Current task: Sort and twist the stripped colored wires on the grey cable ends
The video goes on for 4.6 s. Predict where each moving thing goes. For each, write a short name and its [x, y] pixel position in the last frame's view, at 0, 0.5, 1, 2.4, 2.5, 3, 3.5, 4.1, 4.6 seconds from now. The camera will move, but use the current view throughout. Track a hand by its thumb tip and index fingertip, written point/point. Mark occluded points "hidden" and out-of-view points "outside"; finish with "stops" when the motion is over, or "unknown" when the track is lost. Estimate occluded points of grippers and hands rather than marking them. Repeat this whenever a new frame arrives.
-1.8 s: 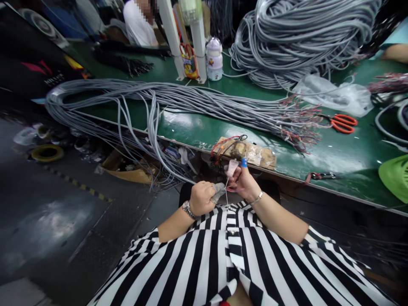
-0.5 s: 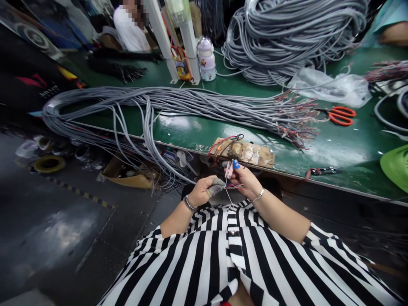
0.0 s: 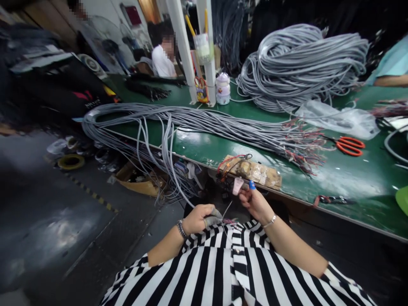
grey cable with stripped colored wires: [190, 203] [196, 184] hidden hidden hidden hidden hidden hidden hidden
grey cable with stripped colored wires: hidden hidden [247, 141] [190, 196] [187, 205] [192, 202] [191, 195] [185, 172] [191, 179]
left hand: [218, 219]/[219, 220] [221, 165]/[224, 162] [252, 151]/[254, 147] [230, 209]/[232, 215] [223, 215]/[223, 221] [229, 208]/[235, 204] [223, 207]/[220, 205] [200, 191]/[202, 193] [193, 201]/[200, 202]
right hand: [249, 181]/[242, 192] [280, 173]/[273, 174] [283, 171]/[278, 172] [280, 175]/[276, 171] [275, 179]/[273, 175] [225, 211]/[226, 202] [227, 208]/[229, 205] [214, 237]/[211, 238] [197, 197]/[203, 187]

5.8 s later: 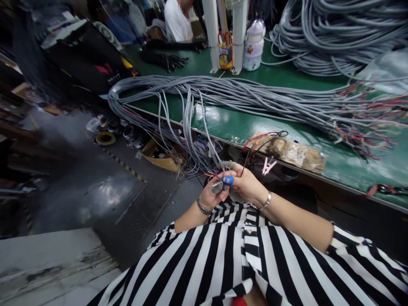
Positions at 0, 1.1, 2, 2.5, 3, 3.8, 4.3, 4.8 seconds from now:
left hand: [220, 182]/[227, 177] [219, 178]/[223, 182] [221, 184]/[225, 183] [214, 177]/[220, 182] [216, 179]/[222, 189] [228, 186]/[229, 187] [224, 185]/[228, 188] [228, 190]/[229, 188]
right hand: [225, 180]/[222, 166] [229, 176]/[232, 167] [224, 179]/[227, 168] [227, 183]/[229, 173] [239, 190]/[237, 189] [232, 183]/[227, 177] [236, 189]/[227, 182] [270, 190]/[275, 196]

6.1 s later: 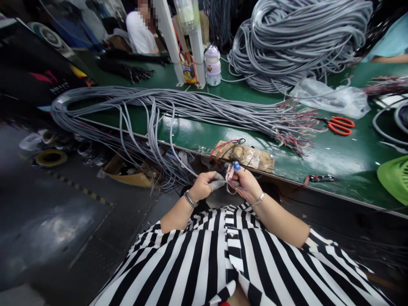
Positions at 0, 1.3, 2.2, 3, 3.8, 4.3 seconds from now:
grey cable with stripped colored wires: [193, 173] [192, 176] [191, 172] [193, 173] [181, 186] [186, 183]
left hand: [226, 185]/[223, 184] [216, 199]/[216, 198] [226, 184]/[224, 182] [221, 194]/[221, 194] [216, 197]/[211, 193] [211, 213]/[214, 218]
right hand: [234, 161]/[233, 174] [239, 165]/[233, 176] [233, 165]/[232, 173] [241, 166]/[233, 176] [211, 197]/[212, 190] [224, 206]/[223, 208]

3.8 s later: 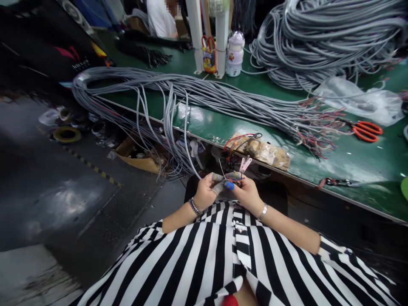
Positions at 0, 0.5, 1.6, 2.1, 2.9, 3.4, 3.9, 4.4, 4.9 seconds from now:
grey cable with stripped colored wires: [195, 172] [202, 169] [205, 165] [208, 166] [207, 166] [196, 172] [202, 166] [206, 165] [208, 165]
left hand: [229, 186]/[223, 183] [225, 200]/[225, 206] [238, 177]/[238, 178] [242, 179]/[238, 182] [240, 180]/[239, 182] [215, 185]/[219, 189] [234, 177]/[233, 178] [238, 176]/[237, 178] [240, 178]/[238, 183]
right hand: [224, 186]/[225, 179] [238, 196]/[236, 198] [249, 158]/[247, 169] [251, 157]/[243, 166] [253, 158]/[244, 168] [256, 160]/[249, 172] [249, 158]/[244, 167] [252, 157]/[245, 168] [253, 156]/[244, 167]

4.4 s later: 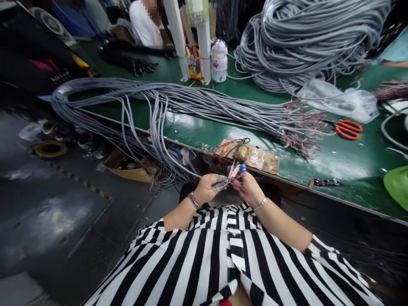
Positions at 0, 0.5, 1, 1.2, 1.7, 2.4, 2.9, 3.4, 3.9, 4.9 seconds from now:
grey cable with stripped colored wires: [195, 175] [197, 176] [190, 187] [183, 190] [176, 175] hidden hidden hidden hidden hidden
grey cable with stripped colored wires: hidden hidden hidden hidden hidden [225, 122] [232, 96] [188, 185] [185, 182] [189, 183]
left hand: [227, 185]/[227, 186] [230, 187]/[229, 191] [217, 208]/[217, 206] [210, 201]/[212, 197] [190, 171]/[192, 167] [235, 132]/[231, 123] [245, 106]/[239, 113] [228, 204]/[223, 210] [216, 197]/[214, 205] [220, 203]/[220, 206]
right hand: [240, 164]/[235, 175] [242, 162]/[233, 174] [248, 165]/[237, 177] [246, 165]/[238, 178] [257, 176]/[254, 184] [277, 156]/[270, 160] [280, 154]/[271, 157] [277, 156]/[271, 155] [226, 198]/[222, 191] [225, 194]/[225, 188]

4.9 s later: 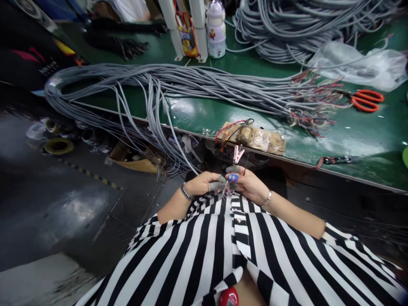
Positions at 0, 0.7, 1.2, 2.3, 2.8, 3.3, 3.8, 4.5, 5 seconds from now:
grey cable with stripped colored wires: [193, 169] [191, 168] [193, 168] [190, 157] [192, 156] [193, 157] [186, 166] [184, 170] [184, 171]
left hand: [225, 187]/[224, 190] [227, 179]/[225, 179] [229, 181]/[228, 178] [229, 166]/[223, 158] [232, 168]/[227, 161] [230, 173]/[226, 167] [218, 186]/[214, 181] [216, 176]/[217, 175] [214, 177]/[215, 179]
right hand: [229, 178]/[229, 173] [242, 169]/[244, 174] [238, 178]/[238, 176] [242, 150]/[240, 159] [242, 144]/[240, 157] unknown

